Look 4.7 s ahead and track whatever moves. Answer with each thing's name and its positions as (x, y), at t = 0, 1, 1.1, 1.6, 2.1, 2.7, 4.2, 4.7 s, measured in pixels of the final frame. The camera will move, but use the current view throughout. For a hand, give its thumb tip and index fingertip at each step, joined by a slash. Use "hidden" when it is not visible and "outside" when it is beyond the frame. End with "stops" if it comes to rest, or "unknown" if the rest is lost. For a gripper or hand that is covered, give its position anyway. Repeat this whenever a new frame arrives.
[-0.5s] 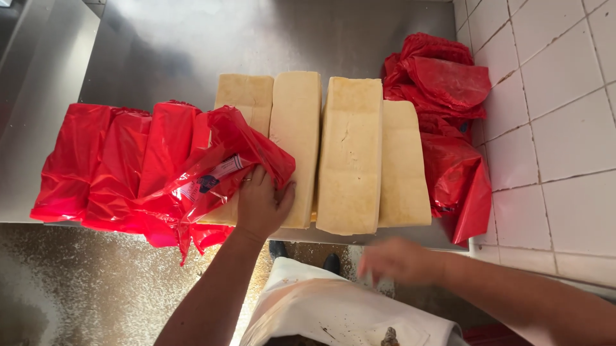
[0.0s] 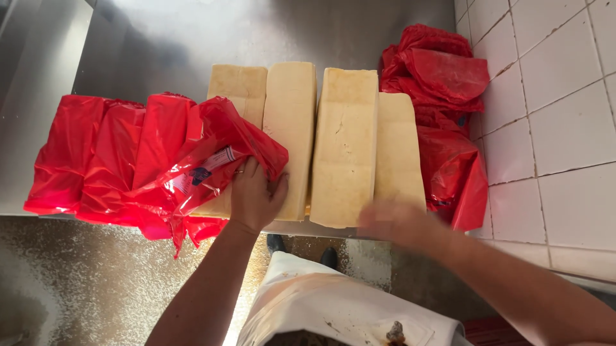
right hand: (365, 250)/(359, 247) (350, 199)/(352, 197) (344, 204)/(349, 203) (359, 195)/(362, 194) (373, 225)/(366, 234) (319, 204)/(328, 202) (344, 198)/(350, 195) (369, 222)/(370, 211)

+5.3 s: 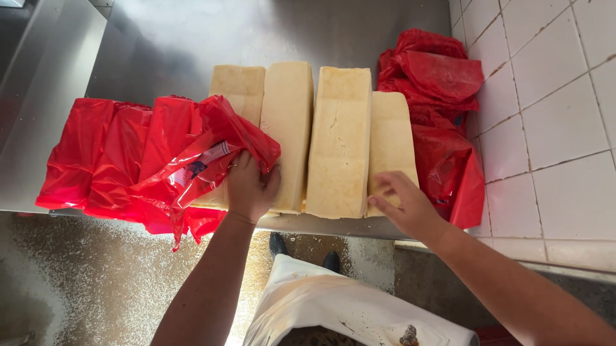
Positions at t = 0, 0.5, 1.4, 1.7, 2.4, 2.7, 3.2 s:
pale yellow cheese block: (340, 140) (340, 140) (340, 140) (340, 140) (342, 138) (343, 190) (361, 200)
red plastic bag with printed label: (212, 154) (209, 157) (210, 157) (211, 157) (211, 157) (229, 163) (255, 183)
left hand: (275, 170)/(268, 164) (274, 172)/(267, 166) (273, 174)/(267, 169) (274, 170)/(265, 176) (276, 168)/(269, 167) (299, 184)/(286, 179) (356, 168)/(350, 158)
right hand: (367, 203)/(371, 177) (337, 166)/(323, 129) (366, 88)/(374, 64) (377, 189)/(378, 175) (348, 133)/(339, 132) (352, 193)/(354, 179) (375, 237)/(390, 190)

